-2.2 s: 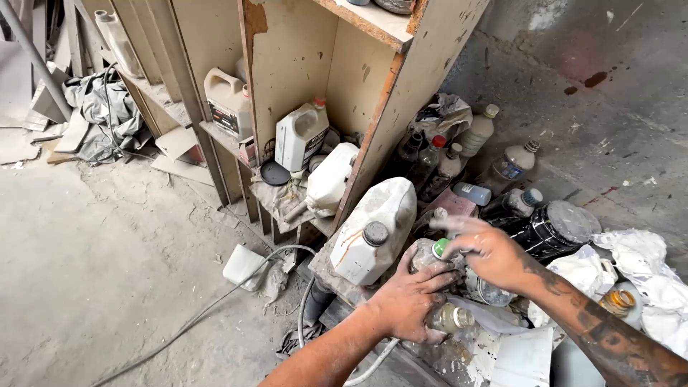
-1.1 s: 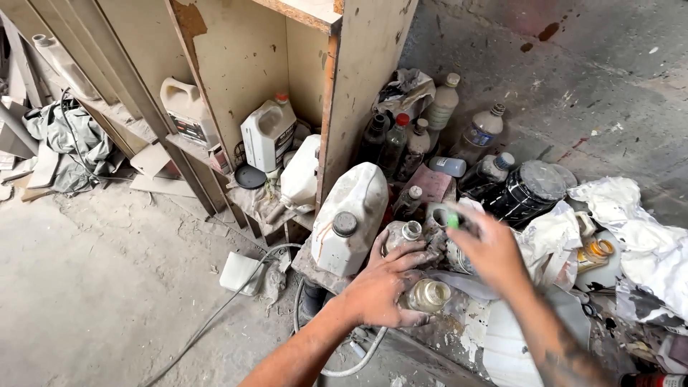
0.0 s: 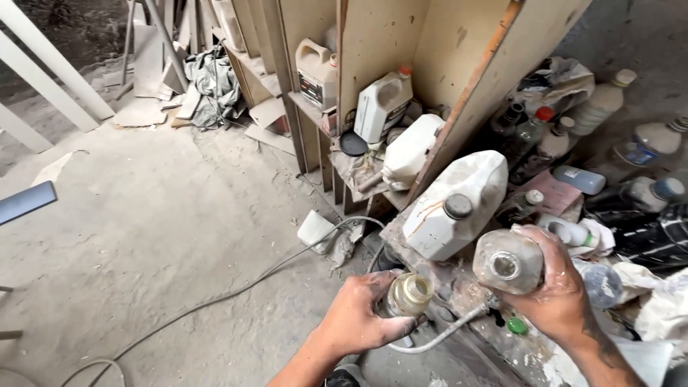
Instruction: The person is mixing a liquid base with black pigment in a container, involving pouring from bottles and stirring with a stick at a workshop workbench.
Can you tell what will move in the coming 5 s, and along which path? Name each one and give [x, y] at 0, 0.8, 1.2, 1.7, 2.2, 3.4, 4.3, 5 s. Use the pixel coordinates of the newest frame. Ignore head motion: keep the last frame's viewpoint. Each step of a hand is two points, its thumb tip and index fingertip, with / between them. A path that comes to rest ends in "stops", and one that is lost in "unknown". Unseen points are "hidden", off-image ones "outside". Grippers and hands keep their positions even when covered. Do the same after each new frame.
large clear plastic bottle: [512, 261] [594, 260] [603, 260] [604, 253] [598, 254] [606, 254] [596, 246] [600, 248]
small yellowish clear bottle: [402, 298] [448, 330] [446, 332] [441, 334] [430, 335] [440, 320] [437, 315] [442, 299]
left hand: [418, 313]/[411, 298] [460, 350]/[420, 337] [457, 356]/[417, 340] [453, 363]/[421, 341] [438, 360]/[404, 340] [448, 351]/[452, 307] [452, 348]/[425, 320] [462, 331]/[446, 304]
right hand: [490, 291]/[522, 231] [557, 298]/[555, 250] [564, 302]/[551, 255] [586, 311]/[550, 257] [564, 296]/[539, 248] [551, 270]/[556, 229] [542, 257]/[566, 219] [547, 266]/[598, 203]

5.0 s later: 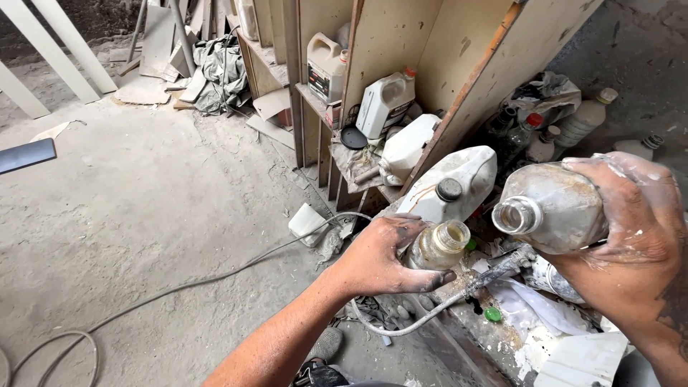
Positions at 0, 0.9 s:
large clear plastic bottle: [575, 204] [479, 242]
small yellowish clear bottle: [435, 247] [421, 211]
left hand: [451, 273]/[438, 254] [439, 236]/[436, 209]
right hand: [530, 225]/[576, 165] [461, 248]/[531, 217]

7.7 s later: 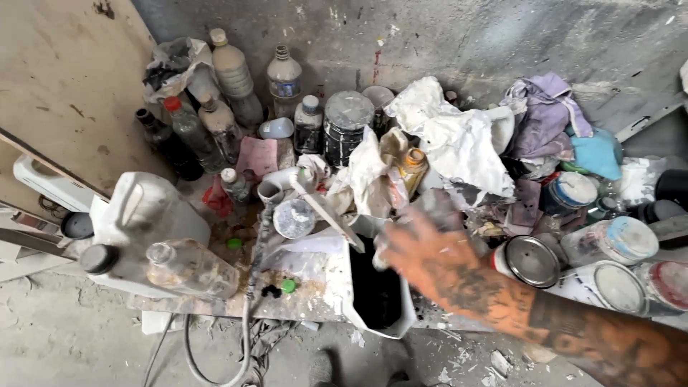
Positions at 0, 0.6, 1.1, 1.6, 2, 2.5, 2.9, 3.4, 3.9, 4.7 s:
small yellowish clear bottle: [387, 249] [467, 215] [464, 224] [459, 235] [455, 246] [455, 246] [455, 246] [455, 246] [455, 246] hidden
white stirring stick: [328, 213] [328, 213] [326, 213] [459, 260] [482, 316] [477, 312] [467, 305] [455, 289] [448, 288] [450, 272]
right hand: [437, 243]/[410, 206] [477, 234]/[472, 200] [336, 240]/[340, 207] [421, 278]/[413, 266] [438, 309]/[431, 293] [428, 309]/[418, 293] [422, 310]/[410, 296] [419, 303]/[407, 290] [407, 304]/[396, 286] [416, 287]/[404, 274]

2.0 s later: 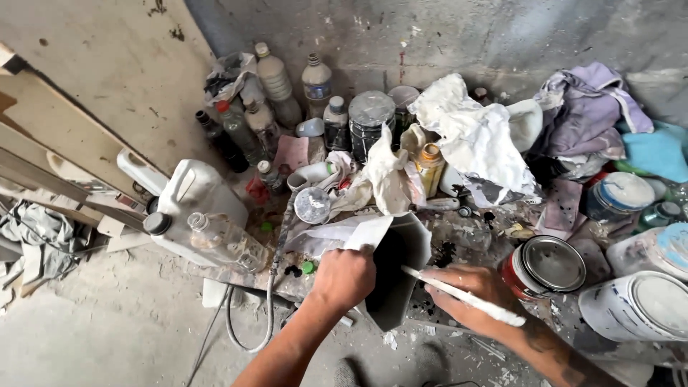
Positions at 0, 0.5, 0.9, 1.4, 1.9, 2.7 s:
white stirring stick: [462, 296] [455, 289] [447, 282] [442, 270] [436, 269] [440, 254]
left hand: [360, 257]/[366, 265] [357, 258]/[359, 266] [358, 255]/[358, 269] [354, 254]/[356, 272] [351, 254]/[352, 267] [352, 251]/[347, 261]
right hand: [428, 290]/[422, 273] [415, 286]/[408, 272] [410, 288]/[402, 274] [412, 284]/[404, 272] [401, 283]/[394, 267] [411, 269]/[404, 257]

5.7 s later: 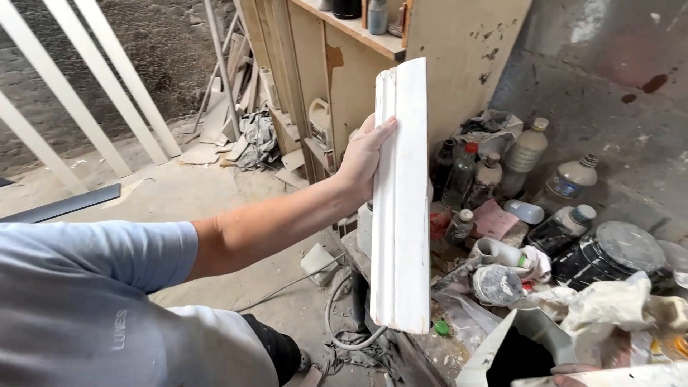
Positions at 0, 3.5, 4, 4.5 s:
white stirring stick: [602, 378] hidden hidden [687, 372]
white wooden molding piece: [401, 196] [348, 240] [347, 249] [436, 255]
left hand: [392, 120]/[393, 111] [328, 276]/[345, 295] [354, 290]/[368, 309] [413, 306]/[406, 356]

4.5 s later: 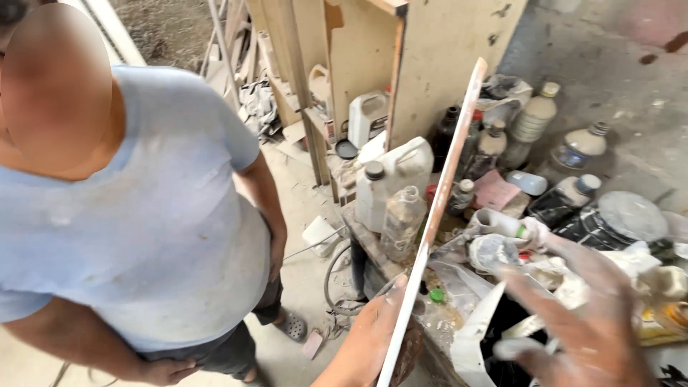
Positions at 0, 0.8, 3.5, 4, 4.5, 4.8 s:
cut white mixing container with black pigment: [500, 333] [500, 333] outside outside stops
paint spray gun with cup: [484, 253] [484, 253] [484, 253] [478, 251] [561, 336] outside
grey air hose: [333, 301] [333, 301] [333, 301] [333, 301] [388, 329] [334, 311]
left hand: [405, 275]/[395, 324] [405, 296]/[403, 323] unknown
right hand: [513, 352]/[516, 279] outside/[409, 371] outside [430, 236]/[442, 251] [484, 339]/[488, 359] outside

